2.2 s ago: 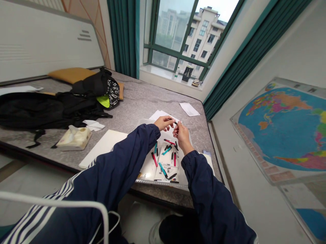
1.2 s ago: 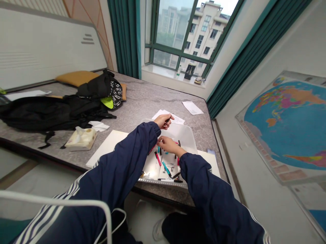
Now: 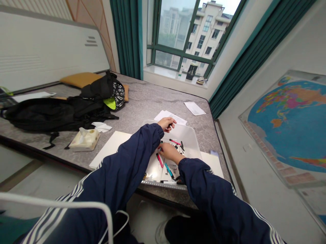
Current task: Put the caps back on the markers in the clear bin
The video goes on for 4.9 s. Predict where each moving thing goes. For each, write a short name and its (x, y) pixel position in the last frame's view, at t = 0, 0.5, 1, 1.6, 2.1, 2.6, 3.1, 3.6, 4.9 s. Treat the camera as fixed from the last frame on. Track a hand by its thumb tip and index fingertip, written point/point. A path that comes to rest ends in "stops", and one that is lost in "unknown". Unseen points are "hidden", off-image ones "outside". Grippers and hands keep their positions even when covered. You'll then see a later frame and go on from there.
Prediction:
left hand: (174, 120)/(175, 122) (175, 119)/(175, 122) (174, 117)/(175, 120) (174, 119)/(175, 122) (174, 130)/(174, 126) (175, 130)/(172, 126) (175, 129)/(173, 126) (173, 123)/(173, 125) (173, 113)/(172, 118)
right hand: (161, 152)/(158, 149) (160, 153)/(158, 151) (160, 153)/(157, 151) (164, 141)/(164, 142) (178, 126)/(177, 126) (178, 126)/(176, 125) (179, 123)/(176, 125) (161, 137)/(165, 146) (164, 146)/(164, 146)

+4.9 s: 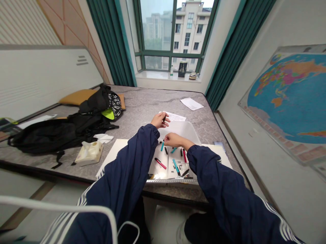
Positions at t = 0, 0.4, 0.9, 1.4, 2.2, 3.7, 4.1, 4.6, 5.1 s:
black pen section: (164, 119) (158, 113) (166, 117) (169, 120) (170, 121) (170, 123) hidden hidden hidden
thin pen refill: (164, 140) (168, 134) (177, 117) (186, 114) (184, 114) (174, 123) (170, 131) (163, 143) hidden
left hand: (167, 111)/(168, 116) (158, 106)/(162, 109) (172, 116)/(169, 114) (175, 121)/(173, 119) (175, 123)/(173, 121) (174, 130)/(174, 121) (172, 134)/(173, 123) (162, 122)/(165, 123) (163, 128)/(168, 128)
right hand: (165, 144)/(165, 145) (168, 134)/(168, 133) (178, 117)/(178, 116) (183, 113)/(180, 118) (181, 113)/(178, 117) (170, 124)/(171, 126) (169, 129)/(171, 131) (160, 146)/(166, 147) (156, 161)/(162, 162)

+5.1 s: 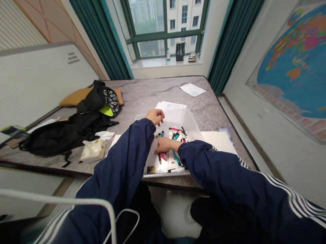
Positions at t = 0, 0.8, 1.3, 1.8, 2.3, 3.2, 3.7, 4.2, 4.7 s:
left hand: (160, 119)/(164, 119) (161, 115)/(168, 113) (158, 110)/(164, 109) (164, 114)/(170, 114) (163, 114)/(169, 114) (162, 114)/(167, 114) (161, 113)/(165, 113) (151, 109)/(154, 107) (152, 109)/(156, 108)
right hand: (156, 154)/(161, 154) (159, 140)/(163, 139) (153, 145)/(158, 146) (159, 157)/(162, 152) (164, 152)/(167, 148) (148, 155)/(149, 155) (156, 151)/(155, 148) (158, 143)/(152, 138) (159, 145)/(158, 143)

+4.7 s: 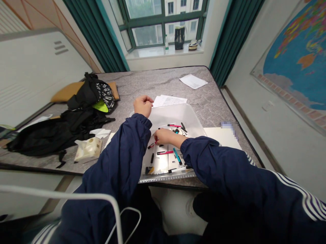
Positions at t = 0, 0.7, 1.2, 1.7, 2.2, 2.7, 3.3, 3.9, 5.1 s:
red marker with black end: (152, 145) (161, 128) (164, 130) stops
left hand: (149, 105)/(153, 103) (156, 110)/(163, 108) (160, 125)/(165, 122) (163, 125)/(163, 125) (164, 126)/(164, 126) (164, 126)/(164, 126) (168, 119)/(169, 119) (168, 117)/(170, 118) (167, 118)/(167, 119)
right hand: (158, 144)/(157, 141) (164, 130)/(166, 129) (169, 122)/(173, 121) (175, 118)/(178, 118) (171, 124)/(176, 123) (173, 130)/(176, 124) (172, 128)/(175, 122) (172, 135)/(175, 132) (170, 131)/(175, 130)

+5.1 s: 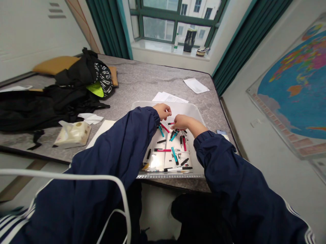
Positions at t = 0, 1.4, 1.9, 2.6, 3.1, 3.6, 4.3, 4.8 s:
left hand: (170, 115)/(170, 116) (167, 120)/(165, 122) (167, 122)/(164, 122) (167, 119)/(164, 121) (171, 121)/(169, 119) (167, 124)/(165, 121) stops
right hand: (171, 130)/(176, 129) (173, 120)/(179, 118) unknown

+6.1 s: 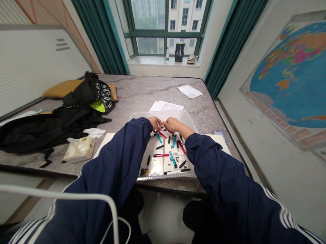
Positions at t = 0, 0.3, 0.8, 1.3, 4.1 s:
right hand: (161, 122)/(165, 128) (159, 125)/(163, 128) (161, 125)/(164, 128) (161, 127)/(165, 129) (178, 139)/(177, 137)

